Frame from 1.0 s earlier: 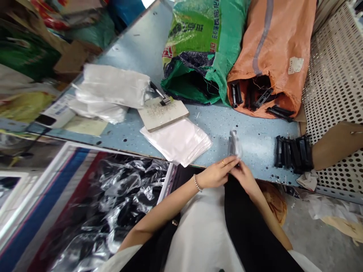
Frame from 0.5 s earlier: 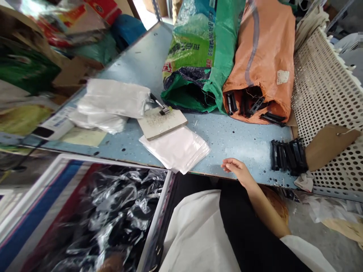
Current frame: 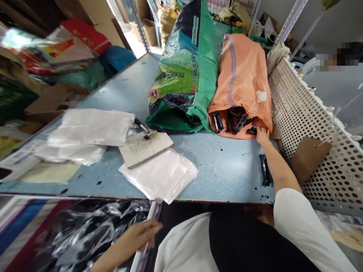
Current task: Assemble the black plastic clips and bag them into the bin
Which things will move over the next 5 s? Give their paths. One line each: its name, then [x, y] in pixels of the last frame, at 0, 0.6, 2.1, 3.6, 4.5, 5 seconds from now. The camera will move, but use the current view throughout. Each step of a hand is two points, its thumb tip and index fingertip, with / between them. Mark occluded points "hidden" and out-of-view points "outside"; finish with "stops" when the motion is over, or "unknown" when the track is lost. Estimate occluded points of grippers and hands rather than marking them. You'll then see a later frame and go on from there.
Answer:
black plastic clip: [253, 131] [229, 164] [223, 174] stops
black plastic clip: hidden hidden [229, 146] [218, 177] stops
black plastic clip: [217, 122] [217, 122] [217, 122] [216, 119] [208, 150] [207, 164]
left hand: [163, 230]/[164, 235] [232, 166]/[227, 155] [217, 149]/[221, 145] [209, 169]/[209, 158] [211, 146]/[210, 141] [212, 158]/[204, 146]
right hand: [256, 133]/[257, 125] [239, 166]/[237, 158] [234, 149]/[229, 152] [216, 125]/[221, 117] [213, 150]/[209, 149] [216, 150]/[214, 157]

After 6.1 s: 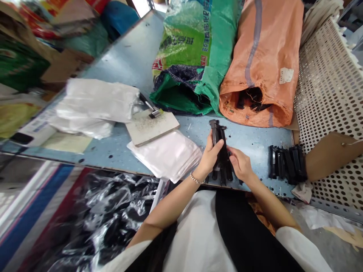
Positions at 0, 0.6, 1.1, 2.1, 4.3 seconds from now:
black plastic clip: [219, 145] [220, 154] [213, 165] [214, 160] hidden
left hand: [220, 139]/[214, 128] [223, 162]/[214, 139] [221, 165]/[220, 150] [219, 169]/[210, 144] [213, 141]/[208, 130]
right hand: [233, 154]/[228, 147] [228, 143]/[226, 153] [224, 161]/[231, 156] [223, 148]/[224, 166] [229, 136]/[227, 131]

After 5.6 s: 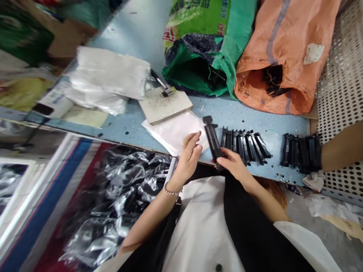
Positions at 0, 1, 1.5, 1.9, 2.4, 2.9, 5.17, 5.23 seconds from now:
black plastic clip pair: [213, 141] [197, 150] [195, 135] hidden hidden hidden hidden hidden
small clear plastic bag: hidden [188, 141] [198, 133] hidden hidden hidden hidden hidden
left hand: [199, 145]/[201, 136] [181, 135]/[179, 136] [196, 170]/[207, 157] unknown
right hand: [214, 160]/[212, 152] [210, 153]/[199, 165] [190, 166]/[192, 160] [216, 158]/[218, 146] [218, 153]/[225, 142] [221, 150]/[224, 136] [229, 159]/[238, 142] [230, 159]/[239, 143]

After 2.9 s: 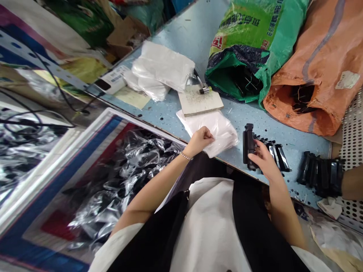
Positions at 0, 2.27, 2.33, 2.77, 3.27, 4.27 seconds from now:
black plastic clip pair: hidden [252, 150] [252, 150] [249, 147] [223, 140] hidden
right hand: [246, 152]/[249, 140] [247, 164]/[258, 149] [248, 164]/[259, 150] [250, 160]/[249, 154] [229, 142]/[217, 146] [260, 166]/[273, 156]

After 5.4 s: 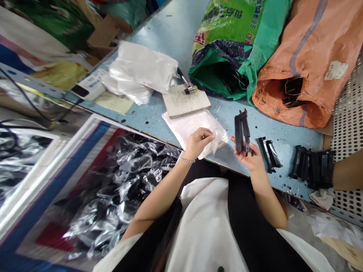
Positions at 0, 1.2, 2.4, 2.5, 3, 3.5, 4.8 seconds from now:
black plastic clip pair: [242, 133] [250, 171] hidden hidden hidden hidden hidden
small clear plastic bag: [217, 138] [240, 149] hidden hidden hidden hidden hidden
black plastic clip pair: [269, 153] [269, 153] [270, 152] [267, 150] [232, 148] [210, 147] hidden
left hand: [214, 137]/[212, 139] [228, 151]/[240, 140] [166, 167]/[166, 171] [173, 162]/[173, 164] [197, 133]/[194, 134] [190, 141]/[199, 127] [204, 137]/[207, 137]
right hand: [244, 143]/[239, 140] [260, 178]/[243, 181] [266, 161]/[270, 160] [264, 160]/[266, 158] [239, 159]/[231, 162] [220, 149]/[208, 155] [248, 127]/[244, 123]

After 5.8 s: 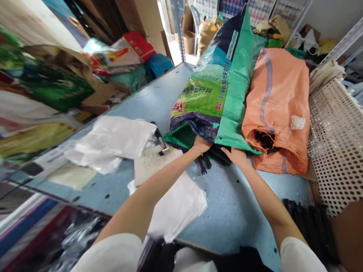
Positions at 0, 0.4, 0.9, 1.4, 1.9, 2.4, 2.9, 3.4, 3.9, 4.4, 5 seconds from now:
green woven sack: [216, 94] [211, 132] stops
bunch of black plastic clips: [214, 157] [230, 170] [235, 199] stops
black plastic clip: hidden hidden outside outside [219, 260] outside stops
black plastic clip: hidden hidden [243, 196] [243, 196] [243, 196] [221, 205] [221, 233] [210, 214] hidden hidden [226, 226]
black plastic clip: hidden hidden hidden hidden hidden hidden hidden hidden [211, 199] [218, 219] [211, 221]
left hand: [213, 139]/[213, 136] [214, 158]/[215, 149] [225, 237]/[224, 201] [242, 266]/[233, 212] [223, 223]/[224, 206] [225, 212]/[213, 186] [226, 241]/[220, 197] [211, 213]/[213, 197] [220, 207]/[207, 179] [226, 232]/[216, 192] [205, 215]/[205, 198]
right hand: [222, 147]/[226, 140] [228, 185]/[229, 184] [240, 242]/[237, 224] [251, 222]/[243, 234] [223, 244]/[225, 249] [234, 214]/[234, 209] [240, 216]/[234, 220] [225, 200]/[227, 200] [221, 237]/[221, 216] [234, 223]/[230, 223] [249, 165]/[250, 166]

